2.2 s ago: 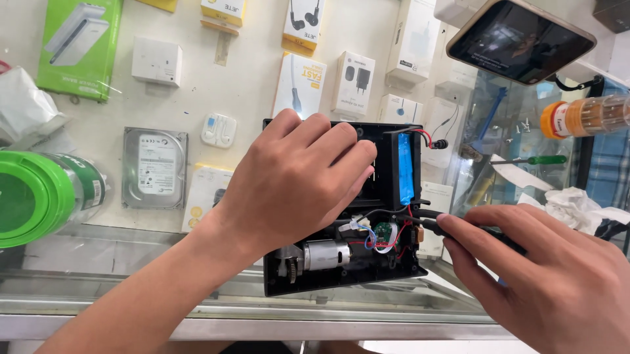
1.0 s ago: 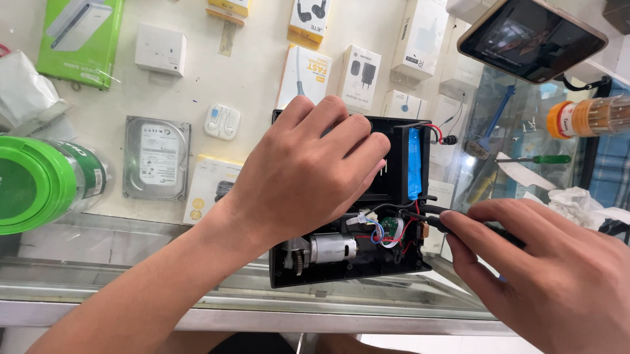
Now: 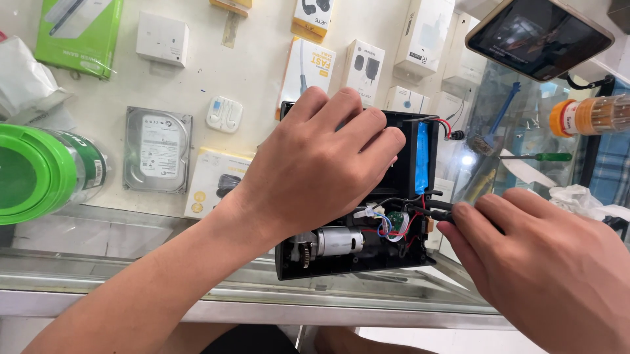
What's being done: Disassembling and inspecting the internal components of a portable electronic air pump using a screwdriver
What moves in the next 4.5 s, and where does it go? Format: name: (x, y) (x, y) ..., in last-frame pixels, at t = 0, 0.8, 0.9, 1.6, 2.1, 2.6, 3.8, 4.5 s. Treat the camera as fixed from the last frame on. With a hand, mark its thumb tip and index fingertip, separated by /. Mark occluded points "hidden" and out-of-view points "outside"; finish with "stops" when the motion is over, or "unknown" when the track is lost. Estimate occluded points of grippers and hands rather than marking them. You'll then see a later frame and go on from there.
black-handled screwdriver: (443, 216) (442, 216) (442, 217) (444, 217) (445, 217) (447, 218) (482, 294) (466, 266)
left hand: (390, 126)/(369, 152) (368, 122)/(368, 152) (369, 122)/(369, 152) (367, 123)/(368, 156) (370, 122)/(369, 158) (375, 124)/(370, 158) (304, 29)/(297, 6) (315, 41)/(309, 25)
right hand: (440, 225)/(483, 241) (439, 227)/(481, 239) (438, 226)/(478, 238) (443, 224)/(480, 238) (442, 222)/(482, 238) (447, 225)/(484, 238) (489, 297)/(470, 281) (463, 271)/(467, 249)

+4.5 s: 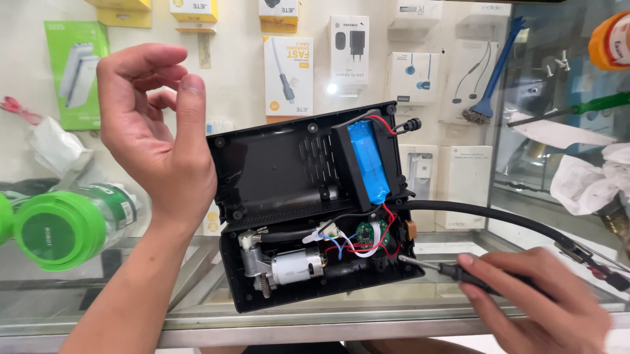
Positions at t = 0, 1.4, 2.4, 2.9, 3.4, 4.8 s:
black-handled screwdriver: (467, 276) (422, 249) (417, 248) (406, 234) (427, 235) (424, 254)
left hand: (190, 77)/(174, 63) (187, 76)/(174, 83) (188, 77)/(172, 92) (186, 89)/(176, 103) (204, 92)/(198, 100) unknown
right hand: (466, 281)/(465, 256) (428, 259)/(428, 242) (421, 252)/(430, 245) (419, 246)/(420, 220) (436, 242)/(441, 225) (390, 291)/(414, 227)

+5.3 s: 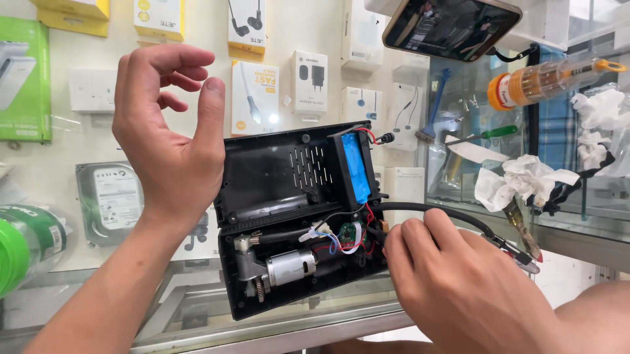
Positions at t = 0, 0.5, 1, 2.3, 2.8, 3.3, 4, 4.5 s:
black-handled screwdriver: (381, 235) (380, 232) (391, 237) (398, 239) (388, 241) (390, 241) (422, 251) (427, 244)
left hand: (211, 79)/(206, 64) (212, 81)/(207, 65) (212, 84)/(206, 68) (209, 89)/(201, 76) (210, 89)/(195, 81) (211, 88)/(197, 87) (210, 88)/(196, 87) (212, 86)/(196, 80)
right hand: (400, 245)/(420, 257) (402, 252)/(405, 236) (406, 253)/(436, 263) (400, 258)/(393, 233) (415, 234)/(410, 232) (416, 250)/(410, 232) (395, 252)/(397, 245) (415, 257)/(392, 241)

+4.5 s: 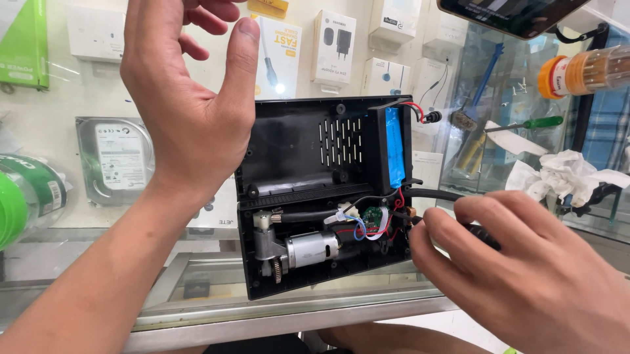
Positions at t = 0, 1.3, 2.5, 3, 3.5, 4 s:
black-handled screwdriver: (465, 231) (431, 251) (398, 260) (400, 256) (468, 240) (443, 246)
left hand: (245, 19)/(226, 9) (244, 18)/(231, 4) (241, 21)/(239, 3) (242, 16)/(239, 3) (248, 18)/(235, 8) (249, 21)/(231, 14)
right hand: (449, 243)/(425, 225) (400, 218)/(401, 216) (390, 216)/(395, 206) (385, 215)/(397, 208) (485, 258)/(452, 216) (449, 262)/(451, 239)

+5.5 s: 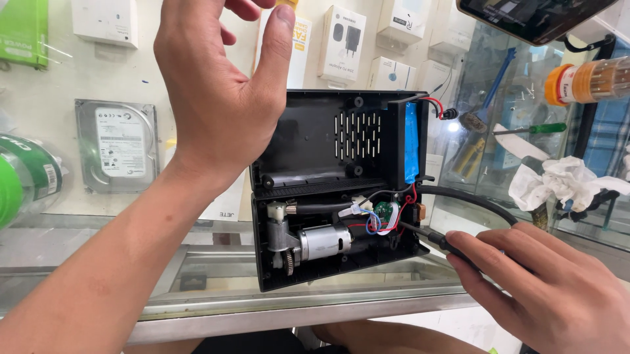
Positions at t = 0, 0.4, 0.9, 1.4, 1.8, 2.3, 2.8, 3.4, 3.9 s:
black-handled screwdriver: (447, 244) (461, 244) (437, 239) (443, 241) (453, 248) (435, 241) (447, 240) (426, 237) (431, 239)
left hand: (280, 7)/(267, 4) (284, 6)/(266, 3) (282, 11)/(259, 15) (278, 11)/(255, 17) (281, 9)/(264, 4) (281, 7)/(261, 3) (278, 9)/(255, 14) (276, 10)/(248, 24) (279, 11)/(234, 45)
right hand: (454, 262)/(455, 237) (472, 250)/(451, 235) (434, 254)/(474, 258) (437, 256)/(472, 241) (462, 256)/(446, 234) (456, 245)/(464, 241) (447, 245)/(491, 265) (457, 240)/(447, 230) (445, 241)/(461, 238)

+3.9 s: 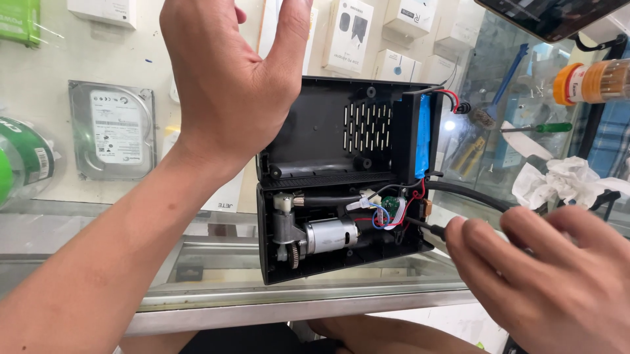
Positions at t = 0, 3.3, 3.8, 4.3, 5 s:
black-handled screwdriver: (440, 232) (488, 229) (506, 207) (501, 179) (498, 231)
right hand: (455, 235)/(471, 232) (494, 244)/(494, 212) (507, 224)/(511, 183) (508, 195)/(515, 158) (499, 243)/(509, 218)

